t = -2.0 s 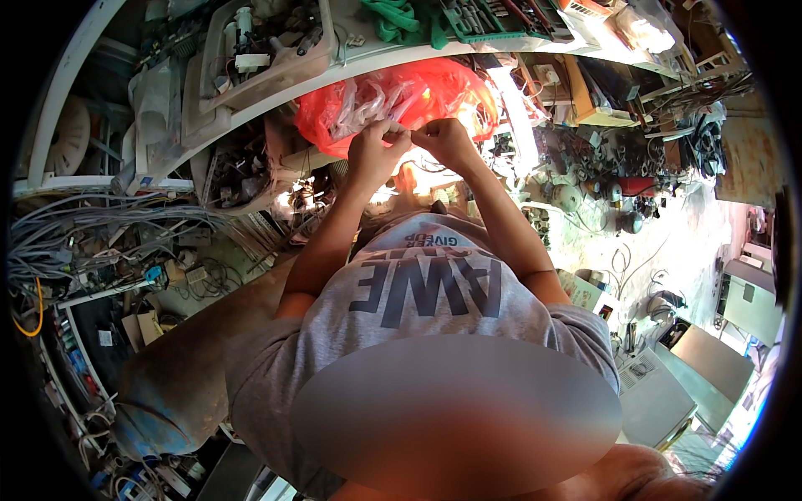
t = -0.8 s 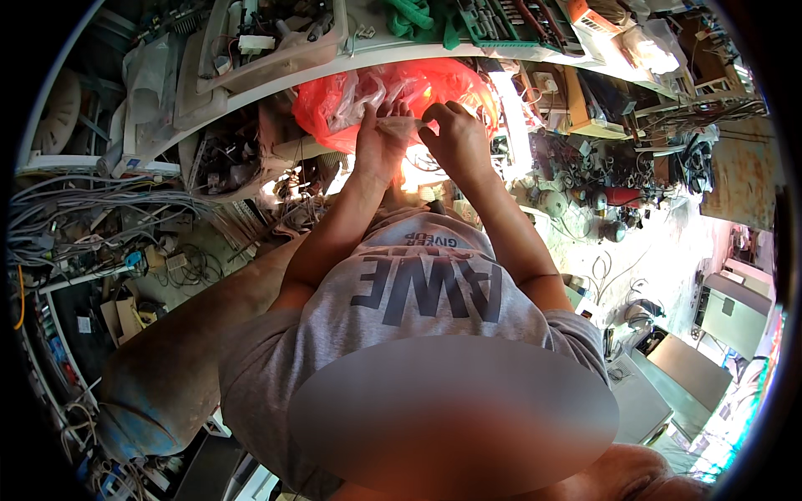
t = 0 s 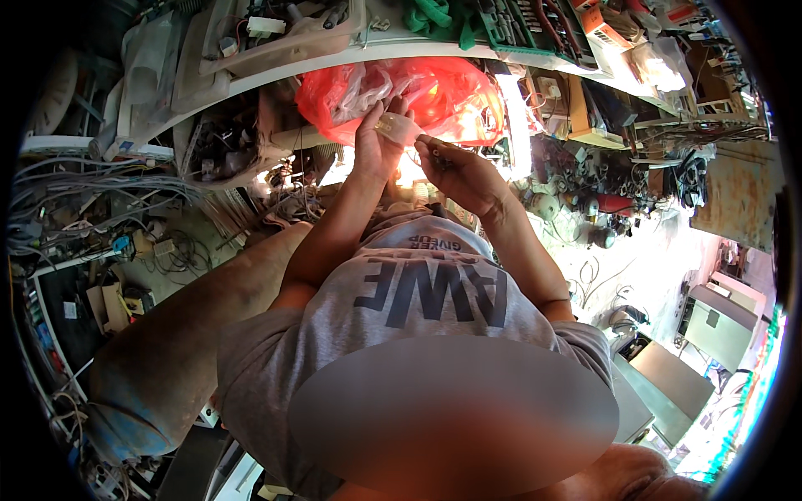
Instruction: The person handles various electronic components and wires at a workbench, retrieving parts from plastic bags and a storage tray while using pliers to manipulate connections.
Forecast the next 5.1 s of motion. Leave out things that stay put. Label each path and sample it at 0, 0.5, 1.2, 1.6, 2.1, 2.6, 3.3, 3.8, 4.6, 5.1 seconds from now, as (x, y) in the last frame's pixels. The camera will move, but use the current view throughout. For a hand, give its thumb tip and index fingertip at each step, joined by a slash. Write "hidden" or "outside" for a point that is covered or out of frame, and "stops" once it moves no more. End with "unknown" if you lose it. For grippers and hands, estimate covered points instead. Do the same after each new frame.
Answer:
small clear zip bag: (397, 128) (391, 134) (393, 147) (394, 148) (398, 150) (398, 150) (399, 143) (400, 142) (397, 143) (387, 99)
handful of small metal parts: (441, 157) (422, 161) (418, 176) (417, 174) (417, 169) (406, 158) hidden hidden hidden hidden
left hand: (376, 102)/(386, 99) (365, 104)/(385, 106) (369, 118)/(388, 121) (373, 123)/(391, 126) (380, 129)/(396, 128) (383, 128)/(396, 128) (385, 126)/(402, 125) (391, 124)/(409, 126) (392, 127)/(407, 127) (365, 119)/(379, 111)
right hand: (441, 145)/(423, 137) (430, 145)/(410, 139) (422, 161)/(404, 152) (423, 158)/(406, 152) (426, 153)/(409, 154) (429, 153)/(408, 153) (431, 150)/(422, 137) (436, 151)/(421, 142) (428, 144)/(422, 136) (414, 95)/(410, 84)

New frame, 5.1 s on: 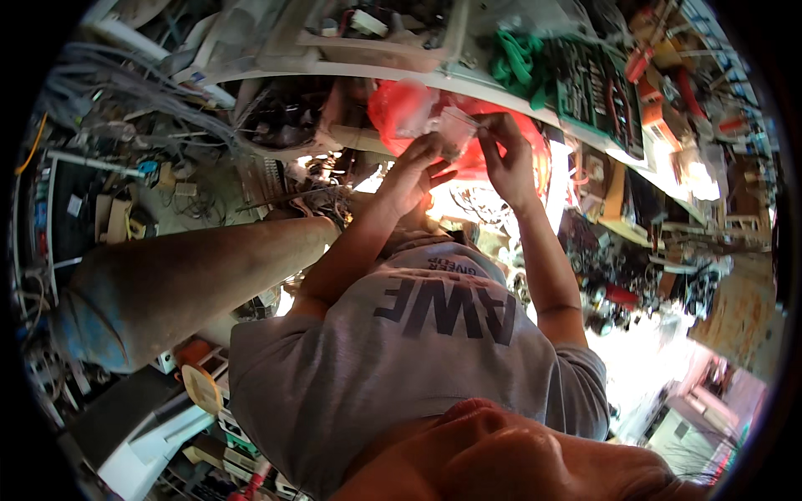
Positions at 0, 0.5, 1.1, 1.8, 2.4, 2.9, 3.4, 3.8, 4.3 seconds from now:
small clear zip bag: (455, 130) (410, 148) (341, 111) (273, 107) (229, 138) (220, 83) (223, 46) hidden hidden
clear plastic organizer box lid: (244, 33) (244, 33) (244, 33) (244, 33) (253, 25) (223, 14) (219, 6) (220, 17) (244, 24)
left hand: (429, 141)/(443, 139) (415, 156)/(404, 136) (323, 118)/(309, 115) (256, 113)/(253, 113) (218, 145)/(218, 147) (217, 81)/(216, 83) (223, 48)/(222, 50) (221, 59)/(219, 58) (233, 92)/(224, 86)
right hand: (480, 135)/(480, 125) (423, 144)/(420, 134) (359, 99)/(363, 78) (287, 80)/(284, 74) (264, 51)/(263, 50) (226, 16)/(220, 15) (212, 21)/(203, 20) (222, 29)/(216, 27) (344, 114)/(342, 103)

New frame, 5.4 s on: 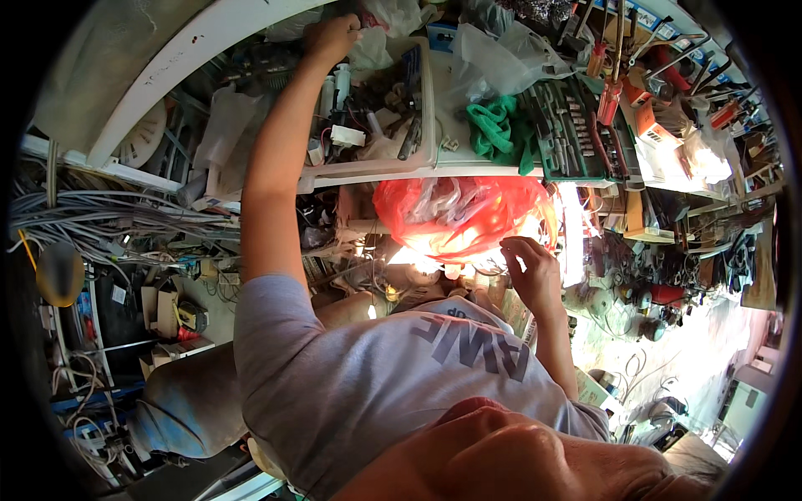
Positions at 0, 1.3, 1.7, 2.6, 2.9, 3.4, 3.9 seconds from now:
larger cloudy plastic bag: hidden (399, 244) (430, 263) (450, 265) (448, 266) (446, 251) (445, 252)
left hand: (358, 37)/(353, 28) (402, 252)/(394, 256) (421, 258)/(420, 251) (444, 255)/(445, 253) (442, 258)/(445, 257) (447, 259)/(443, 262) (452, 262)/(442, 262)
right hand: (509, 252)/(507, 245) (417, 261)/(417, 255) (440, 263)/(438, 264) (456, 253)/(452, 255) stops

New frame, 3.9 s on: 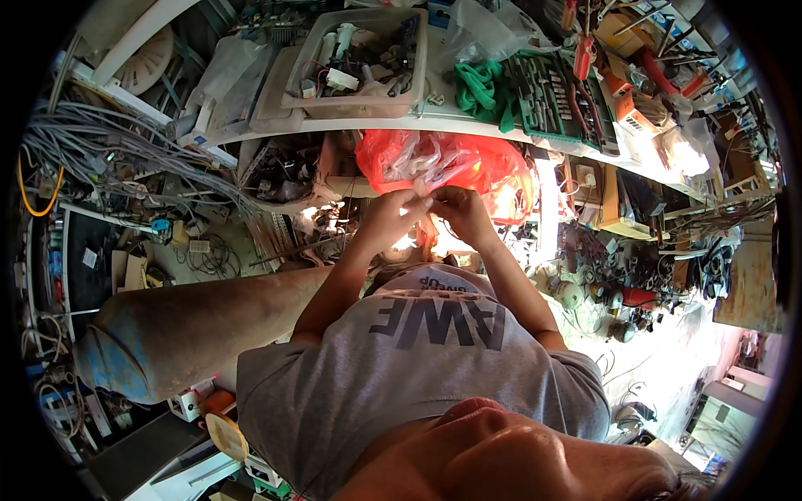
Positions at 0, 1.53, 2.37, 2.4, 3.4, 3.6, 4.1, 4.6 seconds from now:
larger cloudy plastic bag: (424, 195) (434, 184) (401, 175) (400, 175) (388, 168) (409, 157) (450, 145) (450, 152)
left hand: (430, 202)/(420, 206) (418, 192)/(417, 206) (368, 152)/(415, 143) (368, 151)/(414, 142) (346, 142)/(393, 125) (366, 134)/(420, 133) (400, 147)/(432, 154) (413, 158)/(417, 144)
right hand: (431, 203)/(429, 203) (457, 178)/(459, 171) (436, 183)/(442, 175) (435, 180)/(441, 173) (421, 196)/(420, 181) (434, 174)/(431, 158) (482, 129)/(478, 124) (493, 156)/(474, 137)

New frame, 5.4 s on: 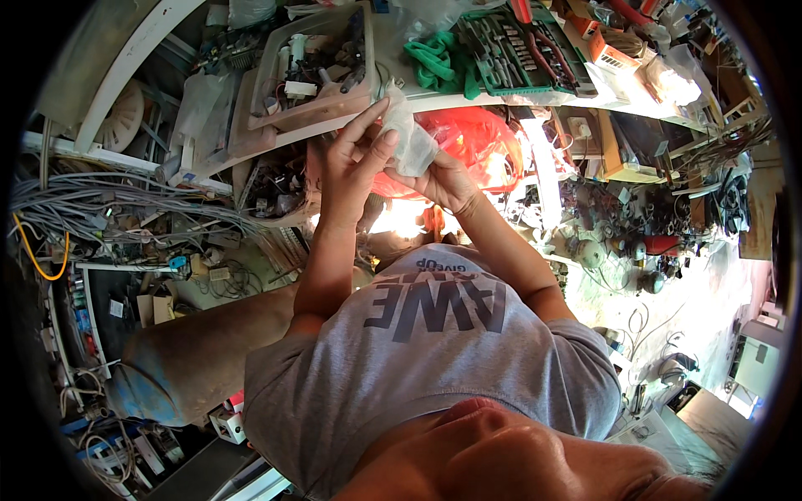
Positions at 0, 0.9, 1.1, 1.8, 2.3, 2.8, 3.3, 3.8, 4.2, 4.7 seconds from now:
larger cloudy plastic bag: (406, 134) (380, 139) (392, 149) (322, 136) (310, 146) (339, 129) (422, 152) (412, 134) stops
small black switch with metal terminals: hidden hidden hidden (387, 176) (398, 176) (443, 181) (461, 178) (476, 176) (455, 172) (401, 145)
small black switch with metal terminals: hidden hidden hidden (404, 184) (414, 182) (456, 188) (472, 187) (487, 186) (475, 184) (476, 182)
left hand: (391, 131)/(392, 110) (342, 142)/(344, 111) (361, 150)/(358, 117) (254, 143)/(259, 122) (248, 155)/(265, 132) (282, 141)/(304, 117) (390, 156)/(393, 147) (409, 170)/(413, 159) (457, 181)/(460, 154) (375, 140)/(413, 142)
right hand: (426, 139)/(395, 130) (414, 145)/(385, 137) (412, 151)/(386, 143) (416, 148)/(380, 151) (430, 139)/(384, 143) (457, 170)/(435, 164) (496, 196)/(496, 185) (507, 162)/(472, 158) (502, 161)/(460, 153) (459, 182)/(465, 176)

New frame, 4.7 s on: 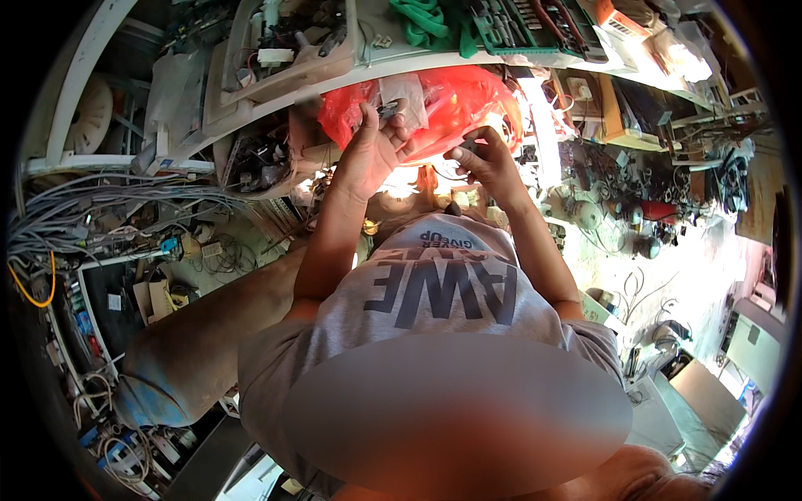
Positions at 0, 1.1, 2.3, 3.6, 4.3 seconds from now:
small black switch with metal terminals: (390, 110) (363, 108) (389, 121) (390, 127) (381, 138)
small black switch with metal terminals: (474, 148) (729, 257) hidden hidden hidden
left hand: (360, 107)/(404, 105) (330, 102)/(384, 102) (394, 137)/(384, 108) (383, 133)/(392, 113) (360, 122)/(388, 122)
right hand: (456, 148)/(462, 140) (707, 269)/(725, 249) (399, 130)/(400, 132) (406, 129)/(402, 151) (389, 155)/(392, 167)

